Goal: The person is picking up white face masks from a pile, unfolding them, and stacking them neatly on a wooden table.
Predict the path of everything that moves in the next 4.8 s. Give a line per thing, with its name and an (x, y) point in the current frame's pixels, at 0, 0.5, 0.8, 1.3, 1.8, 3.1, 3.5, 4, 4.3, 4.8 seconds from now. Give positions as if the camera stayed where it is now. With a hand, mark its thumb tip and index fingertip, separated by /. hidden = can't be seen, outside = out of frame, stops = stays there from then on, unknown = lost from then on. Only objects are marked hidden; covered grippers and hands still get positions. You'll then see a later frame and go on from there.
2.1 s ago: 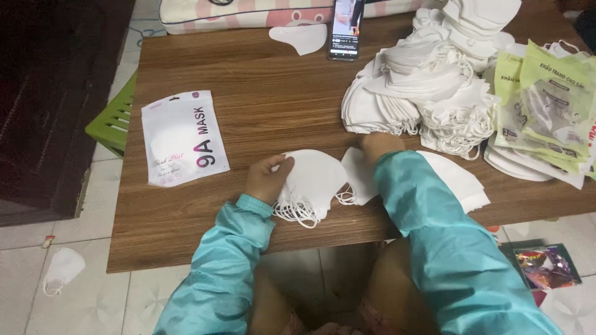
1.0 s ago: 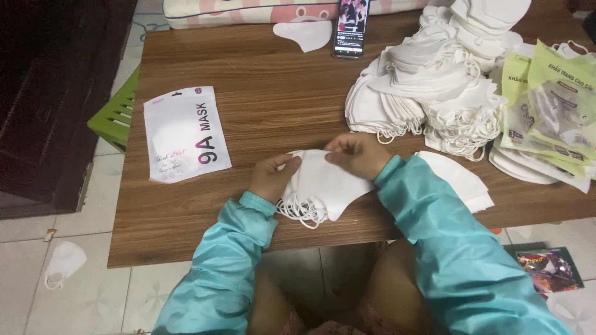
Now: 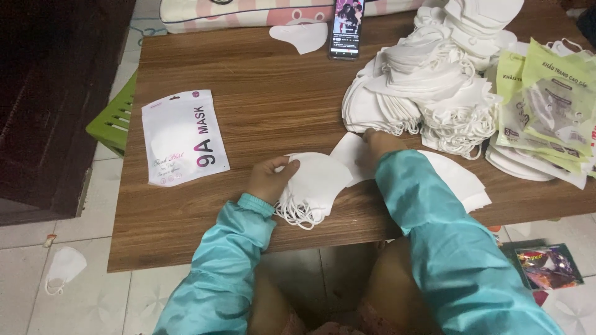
stack of white face masks: (302, 203) (302, 205) (298, 202) (298, 202) (298, 202) (298, 189) (353, 175) (359, 184) stops
white face mask: (317, 181) (316, 182) (311, 178) (296, 168) hidden hidden hidden hidden hidden hidden
white face mask: (352, 158) (352, 159) (350, 154) (337, 159) (317, 177) (258, 142) (274, 156) (294, 167) (291, 166) hidden
white face mask: hidden hidden hidden hidden hidden hidden hidden (358, 165) (356, 166) (324, 174)
left hand: (294, 163)/(295, 164) (297, 164)/(296, 166) (288, 160)/(288, 160) (282, 154)/(287, 155) (296, 160)/(297, 156) (240, 136)/(240, 129) (256, 146)/(258, 139) (280, 154)/(282, 151) (279, 156)/(281, 153) (300, 160)/(296, 157)
right hand: (368, 151)/(365, 144) (369, 151)/(364, 146) (362, 141)/(364, 137) (349, 133)/(349, 124) (317, 156)/(317, 152) (301, 196)/(307, 184) (367, 161)/(370, 164) (367, 157)/(370, 147) (363, 150)/(363, 145) (326, 154)/(326, 149)

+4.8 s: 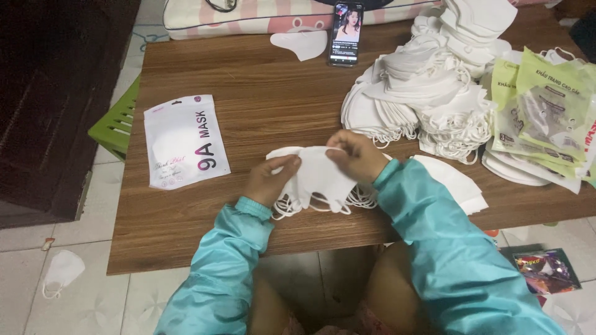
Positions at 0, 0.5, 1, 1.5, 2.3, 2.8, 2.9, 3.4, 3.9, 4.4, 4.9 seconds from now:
stack of white face masks: (284, 181) (292, 185) (291, 185) (287, 175) (294, 188) (297, 182) (297, 181) (297, 182) (297, 181) (289, 175) (294, 189)
white face mask: (324, 175) (307, 172) (307, 172) (292, 166) hidden hidden hidden hidden hidden hidden hidden
white face mask: hidden (356, 167) (355, 168) (339, 159) (319, 182) (305, 171) (305, 172) (305, 173) (304, 171) (292, 166) hidden
white face mask: hidden hidden hidden hidden hidden (353, 169) (353, 169) (353, 169) (353, 169) (338, 165) (324, 180)
left hand: (300, 162)/(296, 159) (282, 159)/(285, 160) (284, 160)/(288, 160) (276, 156)/(277, 156) (298, 164)/(299, 166) (285, 159)/(290, 161) (286, 159)/(291, 161) (286, 160)/(292, 161) (287, 160)/(291, 162) (277, 156)/(280, 157) (295, 162)/(298, 165)
right hand: (326, 156)/(326, 150) (357, 161)/(358, 137) (363, 164)/(361, 142) (347, 141)/(348, 136) (320, 162)/(320, 161) (359, 170)/(357, 145) (359, 169)/(359, 148) (361, 162)/(362, 147) (363, 151)/(359, 146) (344, 141)/(342, 136) (325, 158)/(324, 155)

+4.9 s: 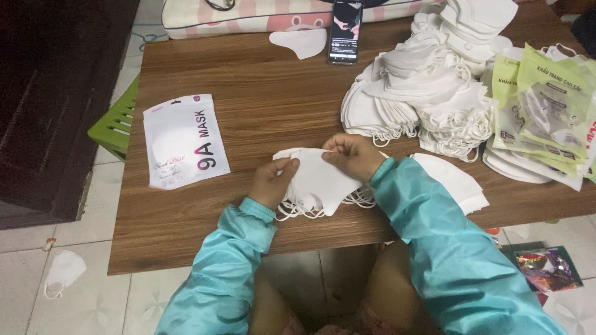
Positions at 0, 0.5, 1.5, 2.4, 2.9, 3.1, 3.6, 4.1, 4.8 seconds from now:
stack of white face masks: (293, 188) (299, 188) (302, 182) (290, 174) (293, 186) (296, 186) (300, 183) stops
white face mask: (324, 180) (314, 180) (310, 173) (292, 166) hidden hidden hidden hidden hidden
white face mask: hidden hidden (353, 169) (340, 150) (319, 177) (318, 177) (309, 175) stops
left hand: (295, 161)/(298, 164) (295, 163)/(294, 165) (288, 160)/(293, 161) (279, 154)/(279, 155) (289, 157)/(292, 159) (292, 159)/(292, 161) (288, 162)/(291, 162) stops
right hand: (325, 157)/(323, 154) (320, 162)/(318, 157) (372, 162)/(371, 155) (352, 131)/(351, 126) (323, 158)/(324, 157) (320, 160)/(321, 158) (330, 160)/(330, 155) (367, 162)/(361, 149) (362, 160)/(362, 150)

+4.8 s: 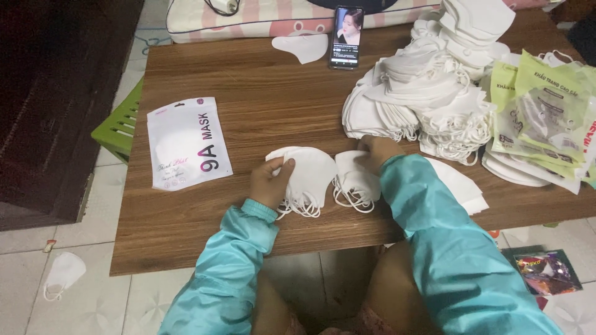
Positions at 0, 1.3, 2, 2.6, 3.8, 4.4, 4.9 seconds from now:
white face mask: (357, 173) (319, 180) (308, 174) (309, 176) hidden hidden hidden
white face mask: hidden hidden (354, 172) (355, 163) (317, 176) (311, 168) (307, 166)
left hand: (287, 159)/(291, 160) (301, 161)/(299, 164) (290, 161)/(292, 161) (293, 162)/(295, 163) (293, 159)/(297, 160) (300, 160)/(289, 134) (294, 167)/(298, 157)
right hand: (361, 161)/(361, 152) (320, 161)/(318, 160) (365, 167)/(360, 147) (361, 140)/(364, 137) (322, 157)/(323, 153) (318, 169)/(321, 160) (356, 165)/(356, 150)

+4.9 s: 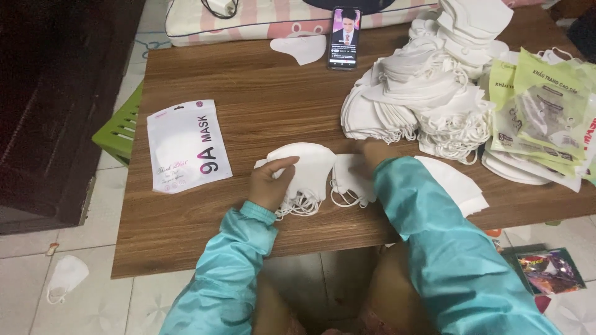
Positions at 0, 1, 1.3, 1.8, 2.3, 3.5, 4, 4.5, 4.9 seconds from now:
white face mask: (352, 173) (351, 160) (341, 146) (319, 182) (306, 174) (290, 171) hidden hidden hidden
white face mask: hidden (357, 185) (357, 185) (357, 185) (357, 185) (333, 176) (325, 188) (312, 187) (301, 190)
left hand: (292, 169)/(296, 159) (292, 165)/(295, 160) (288, 167)/(291, 160) (294, 166)/(295, 166) (286, 162)/(289, 163) (284, 159)/(288, 162) (297, 164)/(300, 167) (284, 166)/(289, 168) (275, 172)/(276, 174)
right hand: (355, 166)/(355, 151) (359, 142)/(358, 137) (354, 127)/(357, 123) (318, 160)/(317, 156) (361, 162)/(359, 153) (339, 151)/(339, 139) (317, 167)/(315, 162) (329, 152)/(328, 150) (336, 151)/(336, 148)

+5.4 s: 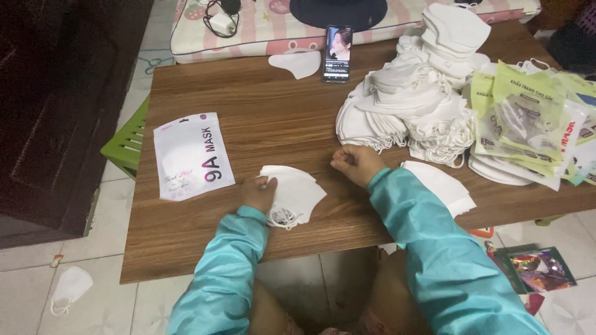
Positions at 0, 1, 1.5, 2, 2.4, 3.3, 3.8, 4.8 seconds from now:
stack of white face masks: (291, 196) (310, 185) (313, 193) (341, 163) (338, 147) stops
white face mask: (297, 194) (266, 149) (277, 152) (297, 144) (283, 128) hidden hidden hidden
white face mask: hidden hidden hidden hidden (351, 154) (300, 164) stops
left hand: (271, 179)/(270, 182) (246, 152)/(245, 146) (258, 161)/(264, 146) (294, 161)/(292, 148) (286, 145)/(288, 136) (277, 149)/(279, 152) stops
right hand: (335, 164)/(336, 160) (311, 192)/(319, 164) (315, 203)/(331, 179) (362, 172)/(359, 152) (360, 145)/(360, 137) (342, 184)/(349, 152) (356, 165)/(359, 148) (350, 174)/(352, 154)

